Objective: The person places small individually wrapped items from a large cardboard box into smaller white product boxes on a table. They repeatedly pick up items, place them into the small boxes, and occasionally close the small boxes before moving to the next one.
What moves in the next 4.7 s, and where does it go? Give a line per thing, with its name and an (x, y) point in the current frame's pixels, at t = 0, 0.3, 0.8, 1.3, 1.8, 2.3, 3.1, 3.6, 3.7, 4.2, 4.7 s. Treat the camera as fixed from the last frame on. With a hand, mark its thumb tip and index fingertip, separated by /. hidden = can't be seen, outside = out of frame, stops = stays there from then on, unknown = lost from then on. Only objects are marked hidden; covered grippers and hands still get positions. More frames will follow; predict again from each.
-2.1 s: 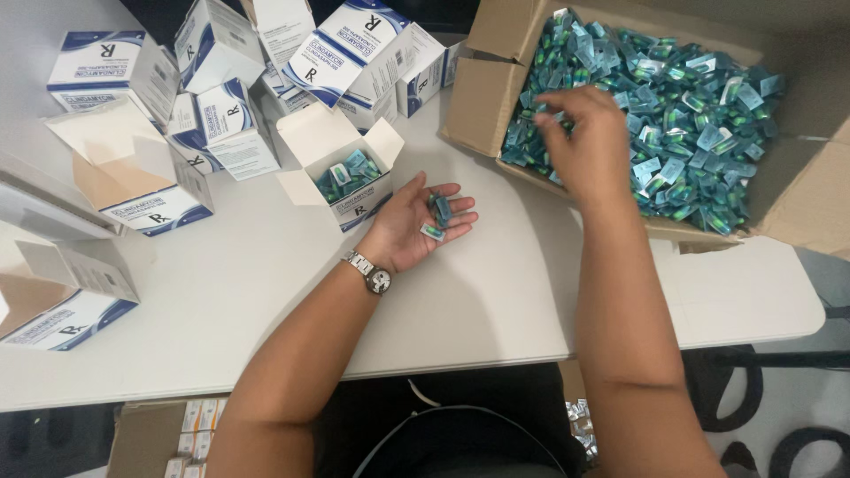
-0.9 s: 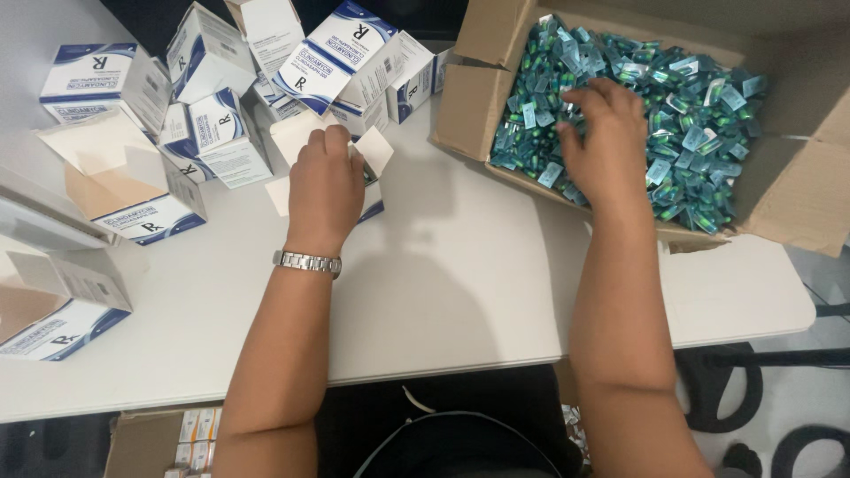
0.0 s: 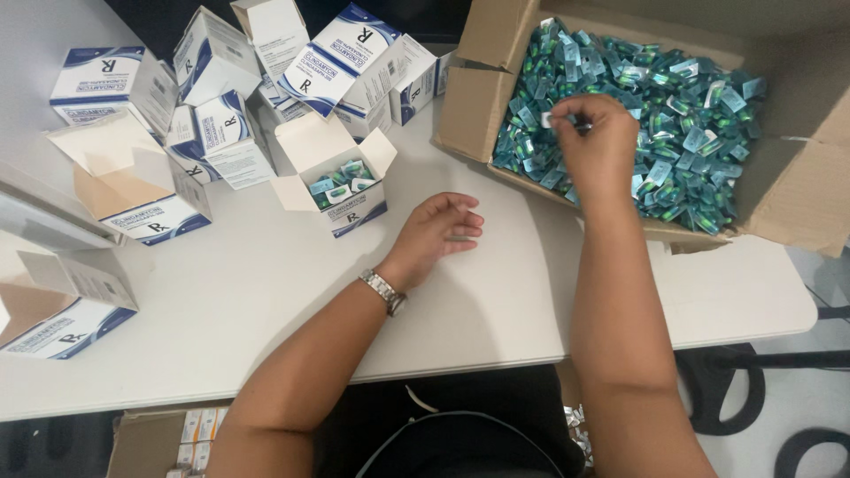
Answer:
handful of teal wrapped capsules: (558, 121) (445, 200) (444, 218) (442, 217) (443, 216) (443, 215) (443, 217) (430, 210) (417, 197) hidden hidden
left hand: (462, 206)/(475, 205) (424, 188)/(461, 202) (429, 191)/(461, 196) (428, 190)/(460, 195) (429, 189)/(460, 195) (428, 188)/(460, 194) (426, 187)/(461, 194) (426, 184)/(448, 189) (414, 174)/(428, 176) (361, 159)/(359, 156) (353, 155)/(355, 152)
right hand: (557, 124)/(559, 114) (448, 199)/(446, 183) (546, 162)/(553, 124) (564, 129)/(561, 120) (564, 137)/(565, 124) (565, 132)/(565, 121) (493, 156)/(495, 157) (447, 190)/(457, 184) (455, 172)/(466, 167) (454, 175)/(460, 163) (546, 126)/(553, 114)

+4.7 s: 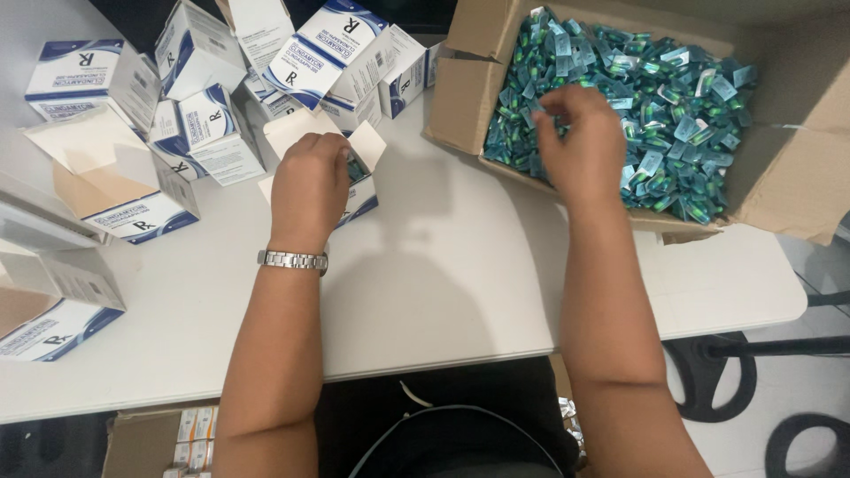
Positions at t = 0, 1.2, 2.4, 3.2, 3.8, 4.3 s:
left hand: (343, 149)/(344, 146) (306, 147)/(285, 140) (473, 237)/(473, 233) (415, 191)/(444, 192) (411, 196)/(440, 194) (407, 186)/(436, 192)
right hand: (539, 118)/(546, 106) (528, 121)/(535, 109) (560, 131)/(554, 105) (424, 201)/(415, 174) (450, 167)/(434, 150) (425, 183)/(413, 176)

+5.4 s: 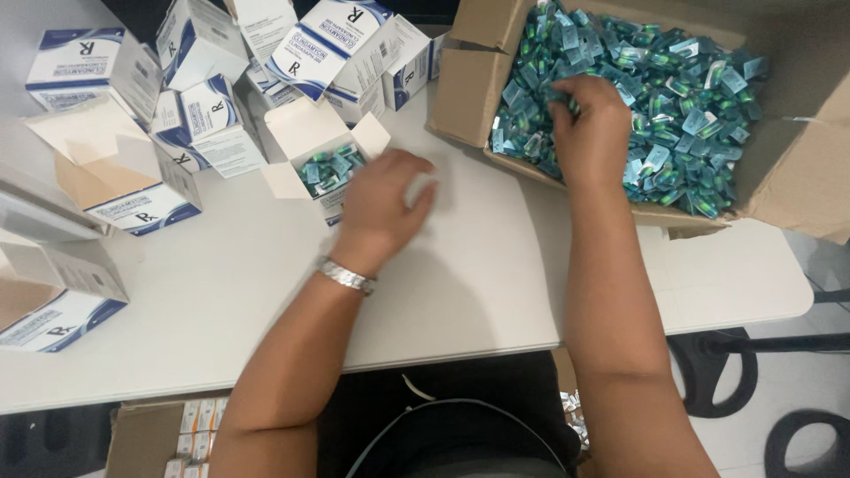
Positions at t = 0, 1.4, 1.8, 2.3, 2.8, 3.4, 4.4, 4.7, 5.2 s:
left hand: (429, 189)/(426, 175) (416, 177)/(452, 187) (413, 176)/(455, 185) (425, 180)/(449, 182) (340, 149)/(345, 137) (346, 152)/(349, 123) (426, 179)/(469, 193) (427, 185)/(466, 196) (424, 186)/(459, 195)
right hand: (554, 108)/(559, 87) (450, 182)/(450, 167) (453, 172)/(452, 161) (457, 170)/(455, 157) (441, 179)/(442, 166) (548, 134)/(571, 94) (452, 198)/(443, 187) (457, 191)/(451, 180) (458, 187)/(449, 177)

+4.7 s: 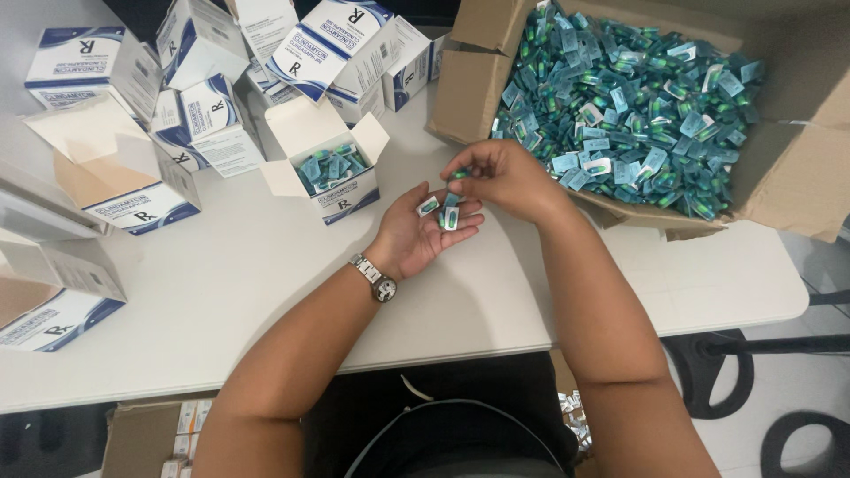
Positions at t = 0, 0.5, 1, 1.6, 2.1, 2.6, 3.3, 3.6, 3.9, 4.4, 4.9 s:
handful of teal wrapped capsules: (442, 210) (441, 211) (425, 206) (345, 148) hidden hidden hidden hidden hidden hidden hidden
handful of teal wrapped capsules: hidden hidden (486, 156) (459, 171) (426, 202) (435, 213) (440, 219) (442, 219) (445, 220) (445, 218) (356, 149)
left hand: (425, 182)/(464, 194) (422, 183)/(457, 192) (418, 177)/(448, 183) (347, 152)/(344, 137) (413, 173)/(443, 179) (429, 180)/(464, 192) (433, 187)/(471, 198) (433, 187)/(472, 194) (434, 184)/(474, 194) (434, 184)/(472, 193) (379, 146)/(382, 147)
right hand: (455, 188)/(448, 178) (456, 184)/(447, 174) (488, 139)/(482, 128) (470, 144)/(456, 138) (432, 194)/(419, 172) (534, 150)/(541, 124) (480, 194)/(473, 182) (488, 184)/(477, 159) (550, 147)/(554, 107) (512, 143)/(522, 126) (452, 162)/(461, 136)

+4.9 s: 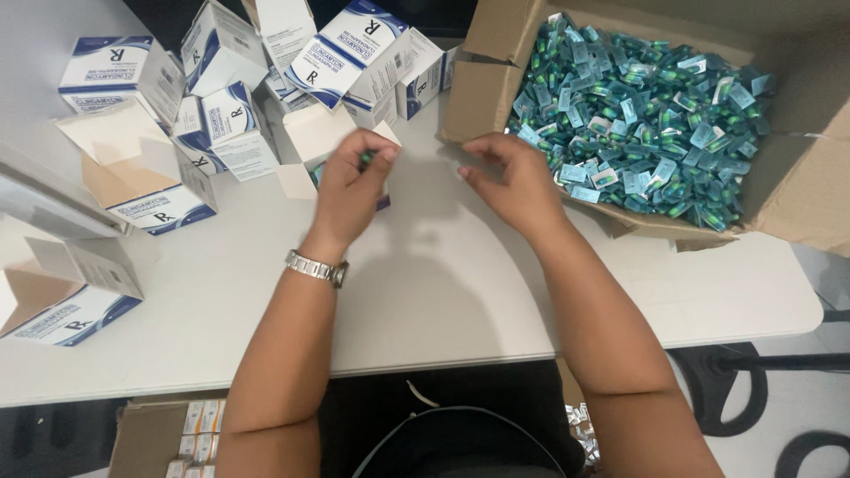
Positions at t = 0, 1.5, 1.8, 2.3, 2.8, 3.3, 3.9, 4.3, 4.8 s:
white and blue Rx product box: (337, 175) (418, 210) (412, 188) (404, 186) (400, 190) (398, 197) (398, 197) (402, 196) (362, 215)
left hand: (389, 155)/(391, 156) (391, 251)/(404, 177) (399, 233)/(396, 174) (381, 224)/(379, 159) (377, 181)/(363, 156) (360, 183)/(371, 152) (380, 205)/(385, 191) (379, 210)/(386, 194) (353, 245)/(351, 207)
right hand: (460, 172)/(469, 147) (446, 222)/(437, 193) (454, 220)/(456, 194) (461, 179)/(451, 147) (426, 180)/(446, 122) (415, 194)/(401, 175) (415, 203)/(411, 189) (408, 228)/(410, 189) (394, 226)/(387, 190)

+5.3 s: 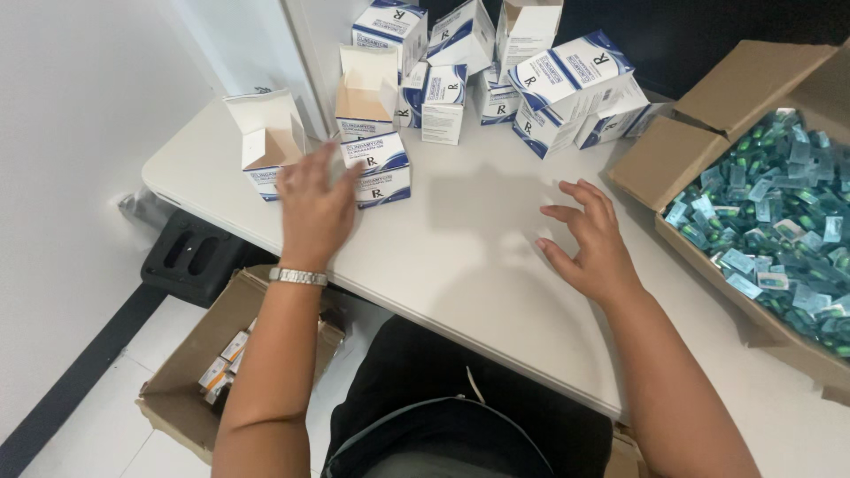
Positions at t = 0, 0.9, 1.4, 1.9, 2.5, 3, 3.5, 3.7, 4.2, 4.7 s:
white and blue Rx product box: (377, 170) (406, 163) (340, 158) stops
white and blue Rx product box: (274, 159) (332, 173) (669, 201) (613, 201) (698, 194) stops
handful of teal wrapped capsules: hidden hidden hidden hidden hidden hidden (822, 170) (670, 203) (548, 237) (538, 228)
left hand: (343, 189)/(355, 160) (354, 212)/(318, 201) (587, 218)/(605, 189) (571, 229)/(549, 169) (592, 238)/(553, 171) (595, 301)/(631, 285) (604, 262)/(603, 220) (564, 207)/(592, 229) (549, 206)/(578, 222) (538, 205)/(565, 211)
right hand: (539, 245)/(543, 212) (425, 193)/(421, 140) (633, 219)/(684, 175) (619, 198)/(612, 188) (739, 246)/(821, 197) (770, 241)/(791, 211) (797, 170)/(817, 160) (649, 214)/(661, 200) (573, 229)/(566, 220) (594, 231)/(591, 203)

